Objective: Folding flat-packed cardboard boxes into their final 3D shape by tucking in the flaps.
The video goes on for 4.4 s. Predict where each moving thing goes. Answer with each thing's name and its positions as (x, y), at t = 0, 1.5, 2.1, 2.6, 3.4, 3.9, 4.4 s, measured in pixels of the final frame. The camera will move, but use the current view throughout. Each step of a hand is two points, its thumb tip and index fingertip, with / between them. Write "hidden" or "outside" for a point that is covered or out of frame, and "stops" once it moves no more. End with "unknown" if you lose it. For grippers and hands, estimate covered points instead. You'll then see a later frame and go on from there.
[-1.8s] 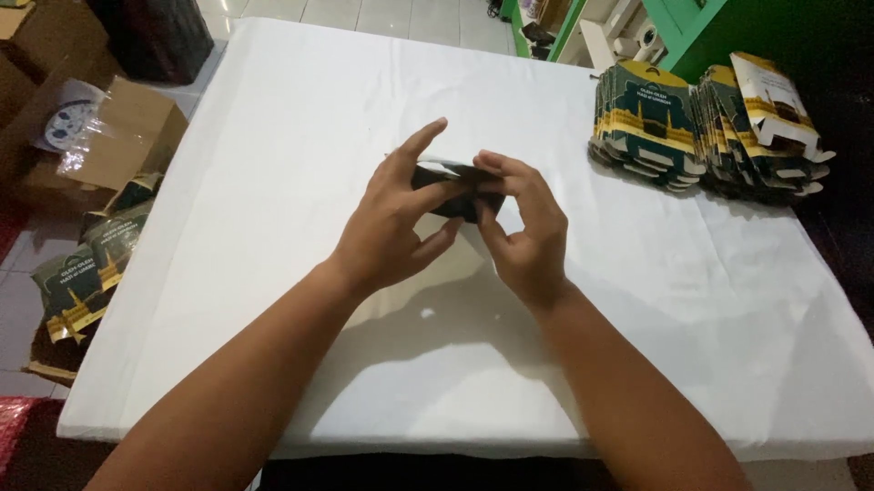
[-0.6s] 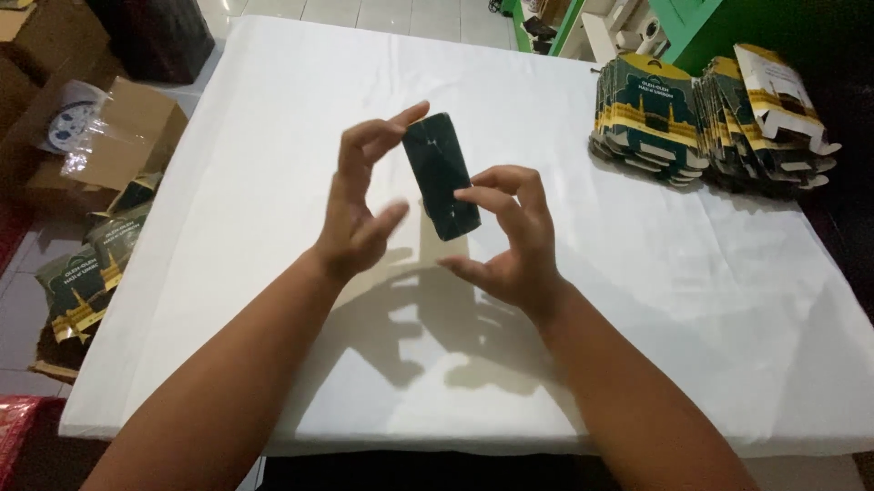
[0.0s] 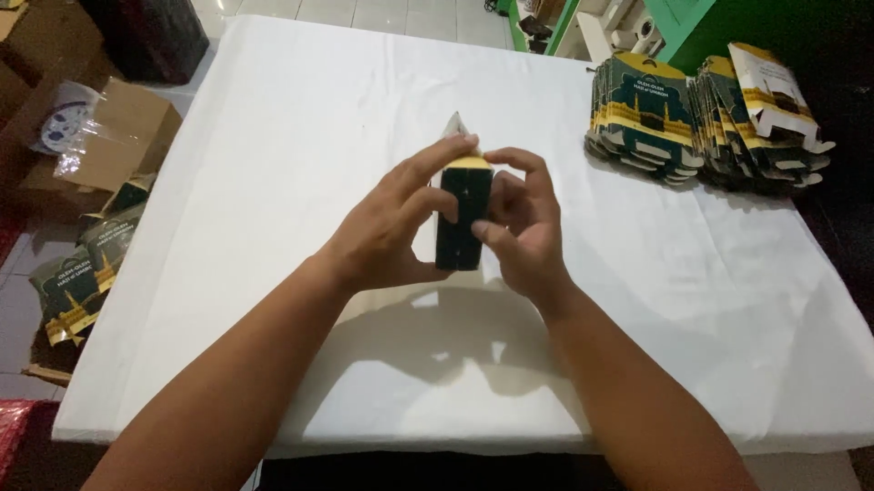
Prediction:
green and gold cardboard gift box: (462, 207) (456, 205) (458, 205) (456, 181) (447, 203) (448, 203) (449, 130)
left hand: (464, 259)/(459, 213) (459, 254)/(446, 203) (466, 254)/(451, 204) (460, 253)/(452, 165) (453, 228)/(437, 169) (451, 229)/(437, 172) (412, 165)/(368, 110)
right hand: (474, 237)/(489, 159) (467, 217)/(486, 159) (467, 218)/(490, 157) (448, 220)/(498, 152) (457, 229)/(472, 176) (457, 229)/(473, 184) (495, 177)/(584, 119)

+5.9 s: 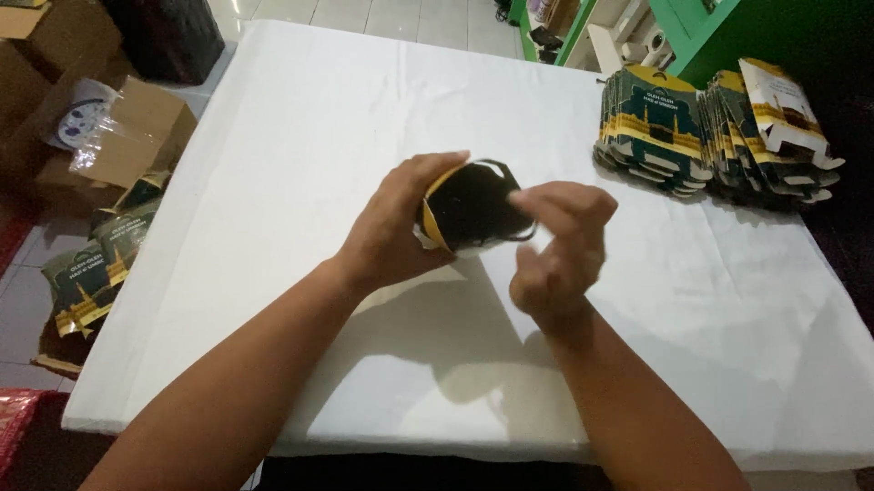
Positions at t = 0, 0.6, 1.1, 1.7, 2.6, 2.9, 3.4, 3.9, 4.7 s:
green and gold cardboard gift box: (471, 207) (450, 186) stops
left hand: (457, 246)/(465, 149) (476, 253)/(429, 122) (415, 178)/(432, 143) (411, 195)/(429, 145) (402, 187)/(433, 153) (399, 171)/(425, 145) (430, 182)/(418, 178) (430, 178)/(438, 173) (456, 212)/(409, 145)
right hand: (526, 247)/(514, 200) (483, 224)/(488, 195) (469, 215)/(467, 180) (477, 209)/(483, 174) (481, 207)/(485, 170) (485, 205)/(506, 156) (477, 204)/(498, 189) (472, 201)/(471, 173) (490, 201)/(494, 166)

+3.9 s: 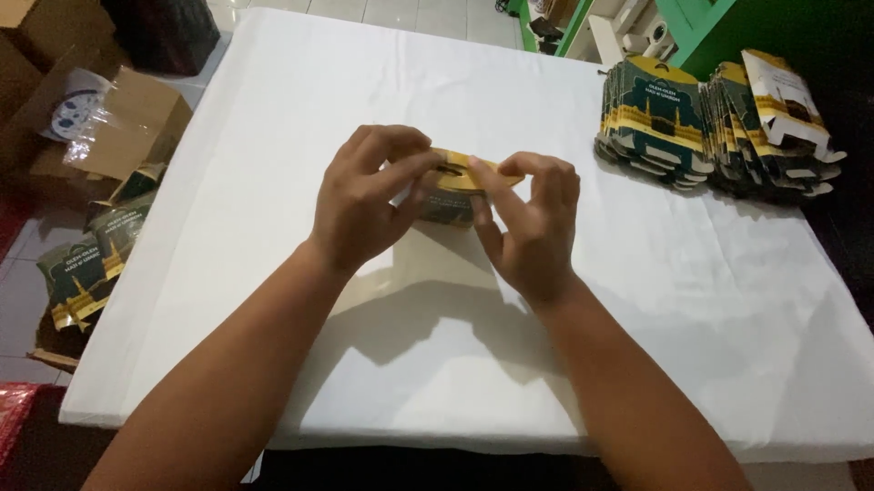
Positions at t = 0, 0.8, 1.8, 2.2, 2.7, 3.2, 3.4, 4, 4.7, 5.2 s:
green and gold cardboard gift box: (452, 187) (448, 183) (89, 229) (95, 244) stops
green and gold cardboard gift box: (661, 110) (661, 110) (661, 110) (661, 110) (661, 110) (669, 97) (658, 96) (525, 69) (455, 149) (451, 136)
left hand: (430, 169)/(438, 164) (457, 204)/(409, 135) outside (232, 137)/(207, 104) (452, 196)/(448, 170) (448, 237)/(452, 178) (446, 239)/(449, 184) (363, 141)/(413, 146) (419, 170)/(414, 138) (442, 189)/(408, 129)
right hand: (472, 193)/(472, 164) (491, 192)/(495, 157) (434, 254)/(424, 222) (425, 254)/(417, 219) (514, 160)/(530, 159) (619, 118)/(655, 112) (622, 120)/(662, 88) (584, 101)/(581, 99) (484, 186)/(514, 128) (484, 223)/(499, 145)

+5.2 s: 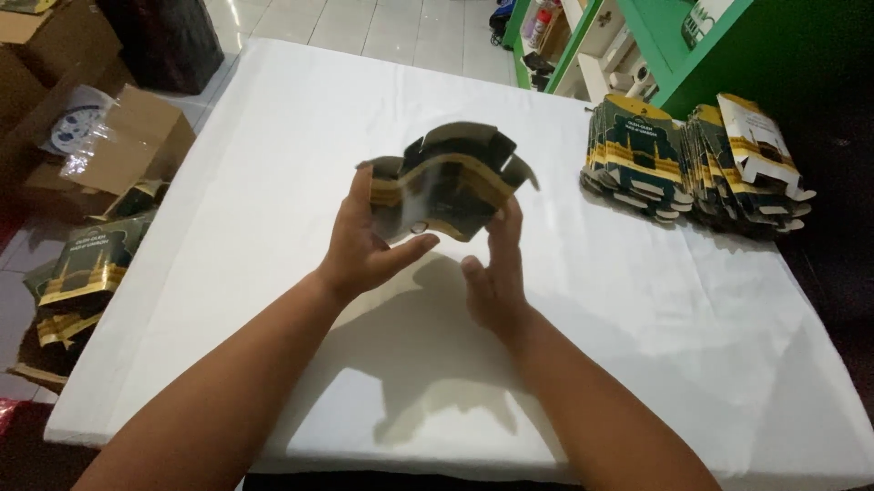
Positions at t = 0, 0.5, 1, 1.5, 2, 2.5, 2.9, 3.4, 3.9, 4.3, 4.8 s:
green and gold cardboard gift box: (444, 187) (444, 219) (448, 197) (434, 202) (451, 220) (453, 226) (442, 225) (436, 208) (435, 210) (452, 207) (465, 205)
left hand: (434, 229)/(405, 173) (451, 245)/(416, 182) (439, 241)/(403, 166) (448, 262)/(407, 147) (458, 269)/(387, 182) (422, 221)/(442, 212) (412, 210)/(423, 203) (425, 220)/(447, 195) (450, 251)/(449, 237) (444, 238)/(447, 201) (445, 246)/(452, 233)
right hand: (473, 262)/(489, 189) (468, 241)/(500, 179) (466, 241)/(499, 186) (439, 277)/(528, 187) (454, 257)/(471, 200) (461, 242)/(457, 218) (485, 229)/(483, 216) (460, 254)/(472, 232) (458, 263)/(467, 236) (450, 245)/(464, 222) (445, 256)/(460, 237)

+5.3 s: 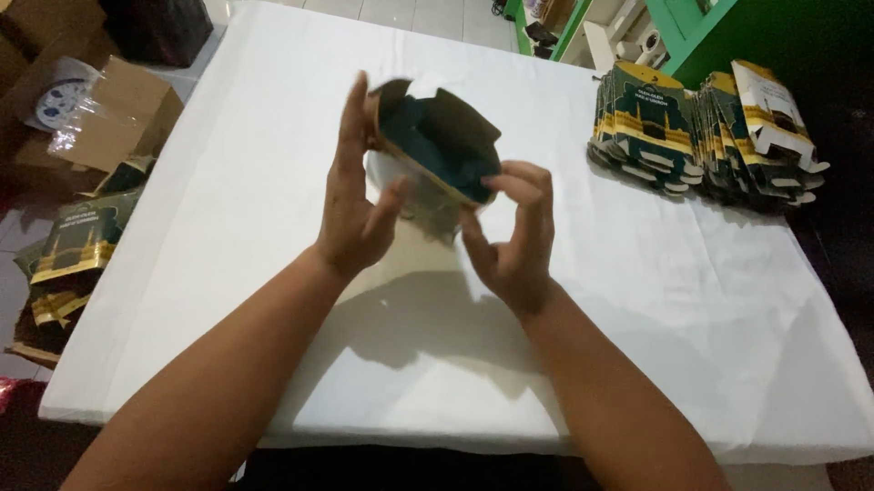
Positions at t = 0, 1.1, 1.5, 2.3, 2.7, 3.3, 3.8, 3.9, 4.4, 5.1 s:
green and gold cardboard gift box: (433, 158) (461, 180) (454, 166) (465, 163) (477, 192) (470, 191) (473, 192) (473, 191) (470, 186) (449, 182)
left hand: (404, 179)/(360, 83) (442, 214)/(444, 198) (450, 214)/(457, 200) (436, 192)/(443, 158) (447, 204)/(468, 187) (447, 220)/(432, 187) (441, 219)/(428, 200) (442, 220)/(430, 202) (443, 212)/(429, 178) (448, 211)/(466, 190)
right hand: (469, 208)/(488, 186) (467, 215)/(482, 208) (455, 213)/(458, 209) (496, 249)/(538, 178) (460, 207)/(471, 199) (470, 201)/(480, 210) (463, 210)/(481, 213) (466, 208)/(481, 214) (479, 212)/(482, 182) (463, 201)/(468, 194)

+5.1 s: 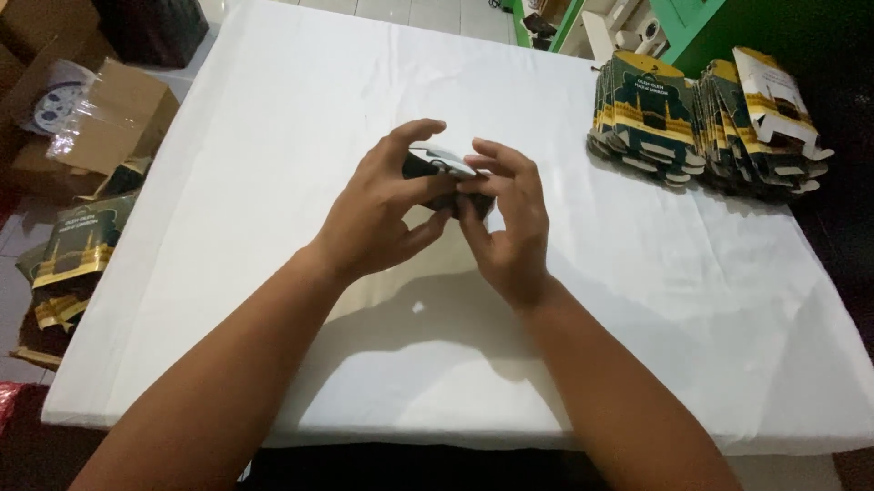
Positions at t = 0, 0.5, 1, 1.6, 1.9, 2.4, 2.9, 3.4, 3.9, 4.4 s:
green and gold cardboard gift box: (444, 177) (444, 180) (442, 182) (442, 147) (453, 143) (444, 148) (450, 168) (462, 190) (463, 193) (460, 186)
left hand: (444, 207)/(461, 185) (448, 210)/(451, 192) (448, 215)/(451, 197) (435, 184)/(440, 151) (422, 165)/(425, 153) (413, 150)/(399, 110) (459, 277)/(449, 151) (469, 252)/(450, 198) (470, 260)/(462, 216) (459, 237)/(436, 191)
right hand: (458, 196)/(463, 189) (454, 198)/(462, 193) (456, 199)/(460, 192) (470, 182)/(484, 153) (486, 173)/(500, 142) (476, 183)/(507, 152) (481, 234)/(471, 178) (474, 218)/(495, 139) (504, 191)/(511, 171) (483, 198)/(493, 144)

